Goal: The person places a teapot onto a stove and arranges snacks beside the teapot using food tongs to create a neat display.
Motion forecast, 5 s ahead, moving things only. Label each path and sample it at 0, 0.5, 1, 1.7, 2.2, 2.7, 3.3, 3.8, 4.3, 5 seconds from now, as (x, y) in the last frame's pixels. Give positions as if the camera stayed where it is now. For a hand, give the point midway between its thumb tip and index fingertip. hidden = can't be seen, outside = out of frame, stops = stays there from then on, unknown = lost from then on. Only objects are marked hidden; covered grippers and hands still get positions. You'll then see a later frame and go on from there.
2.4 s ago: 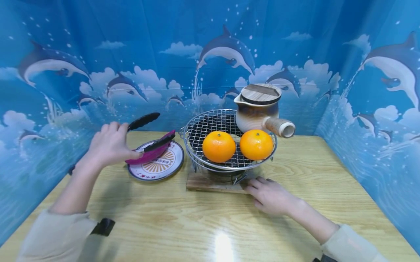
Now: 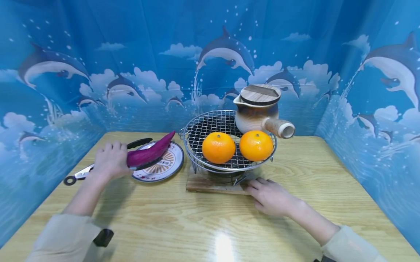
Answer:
black-tipped metal tongs: (115, 162) (111, 166) (110, 165) (108, 166) (106, 165) (107, 166) (107, 166) (108, 168) (109, 165) (111, 157)
purple sweet potato: (152, 152) (152, 152) (152, 152) (152, 152) (152, 152) (152, 153) (153, 153) (153, 152) (154, 148) (157, 138)
left hand: (129, 160) (124, 162) (122, 163) (121, 164) (120, 163) (121, 163) (120, 164) (121, 164) (122, 160) (122, 153)

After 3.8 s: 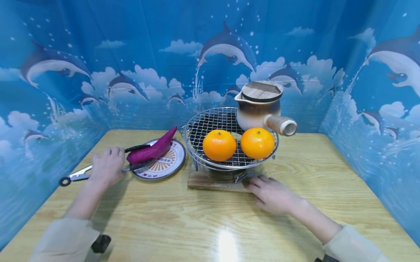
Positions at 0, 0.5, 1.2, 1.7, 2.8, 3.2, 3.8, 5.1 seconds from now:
black-tipped metal tongs: (110, 165) (112, 163) (113, 154) (114, 150) (128, 137) (129, 132) (137, 126) (157, 126)
purple sweet potato: (154, 150) (156, 146) (158, 136) (160, 130) (175, 120) (177, 116) (185, 109) (206, 110)
left hand: (123, 162) (124, 158) (124, 150) (124, 145) (136, 133) (138, 129) (144, 123) (166, 123)

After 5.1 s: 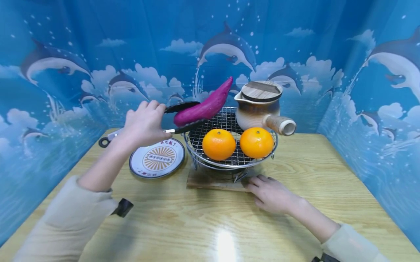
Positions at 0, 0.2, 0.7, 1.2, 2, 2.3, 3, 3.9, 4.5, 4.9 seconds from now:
black-tipped metal tongs: (157, 125) (160, 126) (162, 129) (163, 128) (163, 128) (163, 127) (165, 124) (166, 124) (165, 123) (161, 123)
purple sweet potato: (205, 109) (208, 111) (211, 113) (211, 115) (211, 117) (211, 116) (211, 118) stops
left hand: (166, 122) (169, 123) (173, 125) (175, 126) (176, 126) (177, 126) (179, 125) (180, 123) (179, 122) (175, 122)

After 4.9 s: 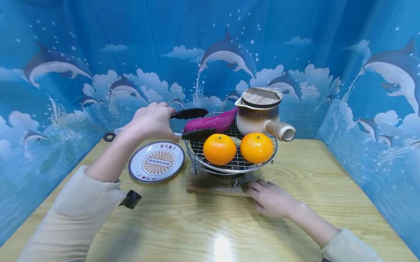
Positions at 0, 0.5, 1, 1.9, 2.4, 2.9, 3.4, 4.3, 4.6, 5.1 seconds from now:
black-tipped metal tongs: (163, 127) (161, 124) (155, 121) (130, 131) (123, 140) (126, 151) (132, 165) (140, 177) (142, 180) (144, 187)
left hand: (176, 127) (174, 123) (168, 117) (143, 127) (135, 137) (137, 148) (143, 162) (148, 175) (149, 178) (152, 185)

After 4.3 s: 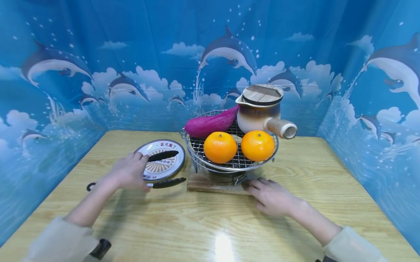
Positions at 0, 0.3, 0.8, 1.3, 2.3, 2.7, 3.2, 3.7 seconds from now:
black-tipped metal tongs: (140, 175) (142, 179) (144, 185) (146, 190) (149, 197) (149, 196) (149, 196) hidden
left hand: (148, 173) (150, 177) (152, 184) (154, 190) (157, 196) stops

